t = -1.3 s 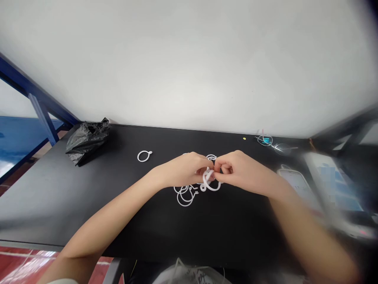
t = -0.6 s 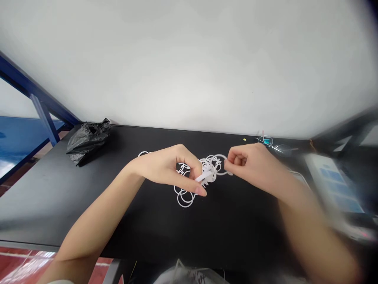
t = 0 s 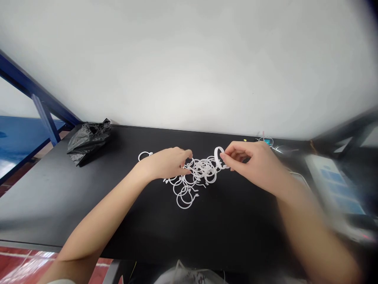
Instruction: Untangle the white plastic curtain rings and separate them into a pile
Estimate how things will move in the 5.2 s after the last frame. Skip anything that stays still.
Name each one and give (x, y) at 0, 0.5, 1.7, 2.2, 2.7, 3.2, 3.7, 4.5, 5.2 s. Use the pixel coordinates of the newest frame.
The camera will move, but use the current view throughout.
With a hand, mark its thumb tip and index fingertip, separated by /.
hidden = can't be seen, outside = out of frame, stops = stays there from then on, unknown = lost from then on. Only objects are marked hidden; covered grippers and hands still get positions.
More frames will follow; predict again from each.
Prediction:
white plastic curtain ring: (219, 157) (213, 165) (202, 166) (149, 142) (150, 146) stops
white plastic curtain ring: hidden hidden hidden hidden (189, 180) (193, 194) (211, 169) (205, 172) (153, 149)
left hand: (193, 171)/(192, 164) (223, 182)/(216, 160) (211, 176)/(210, 158) (151, 151)/(154, 144) (154, 156)/(154, 147) (173, 147)/(171, 140) (230, 179)/(214, 162) (222, 178)/(215, 163) (160, 155)/(157, 148)
right hand: (222, 156)/(228, 166) (222, 163)/(221, 164) (228, 184)/(221, 167) (218, 160)/(211, 152) (200, 181)/(200, 187) (199, 184)/(199, 190) (225, 168)/(222, 166) (233, 175)/(218, 182) (223, 154)/(217, 157)

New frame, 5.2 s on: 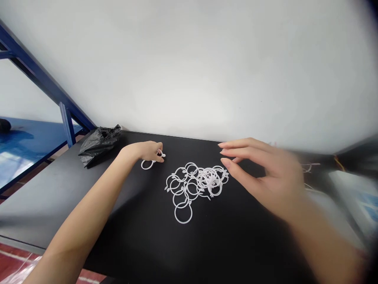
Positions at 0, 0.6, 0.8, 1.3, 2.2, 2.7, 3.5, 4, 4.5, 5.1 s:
white plastic curtain ring: (157, 155) (157, 163) stops
white plastic curtain ring: hidden hidden (182, 174) (189, 179) (208, 160) (203, 168) (200, 169) (195, 162) (199, 163) (197, 172)
white plastic curtain ring: (183, 212) (183, 212) (183, 212) (183, 212) (204, 210) (211, 227) stops
left hand: (164, 161)/(161, 154) (169, 162)/(167, 157) (181, 176)/(181, 168) (193, 171)/(188, 172) (203, 166)/(198, 163) (204, 180)/(197, 175) (202, 177)/(191, 175) (197, 173)/(189, 171) (207, 180)/(191, 159) (204, 178)/(208, 165)
right hand: (228, 159)/(222, 162) (221, 164)/(216, 165) (222, 164)/(216, 165) (220, 166)/(216, 165) (217, 189)/(204, 167) (209, 188)/(205, 164) (205, 178)/(207, 175) (213, 183)/(210, 185) (206, 180)/(204, 168) (210, 178)/(211, 186)

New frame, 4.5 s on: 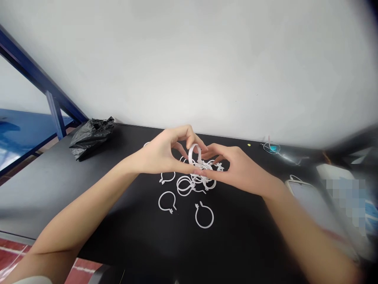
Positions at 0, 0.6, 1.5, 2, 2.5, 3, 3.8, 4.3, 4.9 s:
white plastic curtain ring: (194, 155) (192, 164) (189, 179) (180, 142) (146, 151) (143, 156) (140, 156) stops
white plastic curtain ring: (204, 216) (204, 216) (204, 216) (204, 216) (204, 216) (211, 215) (204, 175) (200, 171) (198, 173)
left hand: (202, 172)/(187, 152) (198, 170)/(203, 158) (188, 175)/(180, 181) (184, 141)/(179, 143) (153, 154)/(151, 150) (153, 156)/(152, 147) (216, 192)/(207, 146) (209, 176)/(195, 172) (209, 178)/(193, 177)
right hand: (201, 173)/(200, 162) (205, 171)/(205, 178) (203, 185)/(197, 189) (208, 206)/(200, 200) (207, 208)/(197, 210) (210, 204)/(202, 211) (207, 166)/(210, 165) (215, 174)/(210, 170) (215, 174)/(210, 181)

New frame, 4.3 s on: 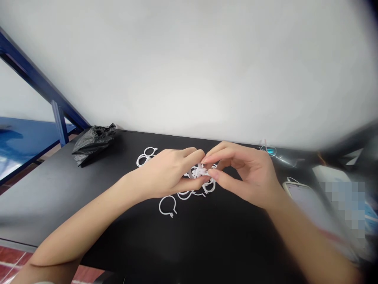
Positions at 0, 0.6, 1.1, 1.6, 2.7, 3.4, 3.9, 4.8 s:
white plastic curtain ring: (197, 170) (195, 172) (184, 163) (152, 147) hidden (147, 154) stops
white plastic curtain ring: (167, 205) (167, 205) (167, 205) (167, 205) (170, 185) (198, 175) (197, 178) (149, 151)
left hand: (206, 176)/(193, 173) (206, 178)/(191, 177) (194, 168)/(187, 165) (156, 157)/(156, 150) (179, 158)/(179, 150) (217, 191)/(197, 172) (216, 188)/(194, 179) (152, 158)/(154, 150)
right hand: (211, 173)/(205, 169) (211, 172)/(206, 179) (206, 170)/(201, 170) (202, 169)/(197, 171) (182, 193)/(178, 198) (213, 180)/(208, 183) (218, 186)/(213, 194) (213, 174)/(205, 170)

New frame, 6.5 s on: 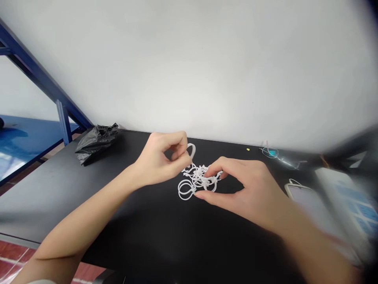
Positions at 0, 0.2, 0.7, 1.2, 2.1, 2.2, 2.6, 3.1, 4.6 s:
white plastic curtain ring: (189, 154) (196, 156) (198, 169) (199, 176) (164, 149) (162, 148) (160, 153) hidden hidden
white plastic curtain ring: hidden hidden hidden hidden (186, 167) (186, 167) (186, 167) (186, 167) (205, 156)
left hand: (183, 155)/(173, 160) (190, 156)/(177, 165) (210, 187)/(203, 161) (214, 187)/(202, 172) (175, 154)/(170, 147) (171, 151)/(167, 146) (163, 160)/(164, 152) (176, 161)/(177, 152) (200, 164)/(197, 149)
right hand: (203, 189)/(210, 180) (202, 180)/(210, 176) (211, 176)/(207, 181) (218, 176)/(211, 177) (218, 167)/(213, 159) (217, 168)/(212, 161) (217, 167)/(213, 163) (218, 166)/(213, 162) (213, 172)/(212, 171)

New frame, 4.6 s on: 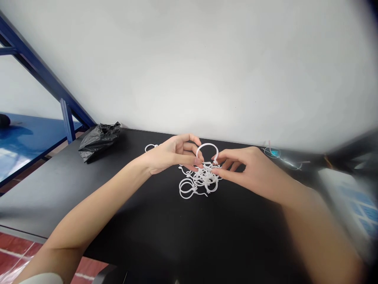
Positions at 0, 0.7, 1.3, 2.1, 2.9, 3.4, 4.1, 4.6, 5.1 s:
white plastic curtain ring: (207, 154) (198, 169) (195, 169) (194, 166) (170, 148) (170, 148) (168, 149) (166, 150) hidden
left hand: (202, 161)/(199, 147) (217, 193)/(199, 165) (208, 174)/(194, 167) (202, 163)/(191, 166) (172, 150)/(164, 148) (174, 151)/(171, 150) (162, 156)/(169, 154) (183, 168)/(187, 167) (175, 161)/(181, 162)
right hand: (215, 170)/(214, 169) (213, 177)/(214, 187) (208, 178)/(208, 183) (210, 175)/(200, 169) (211, 170)/(202, 156) (214, 167)/(205, 158) stops

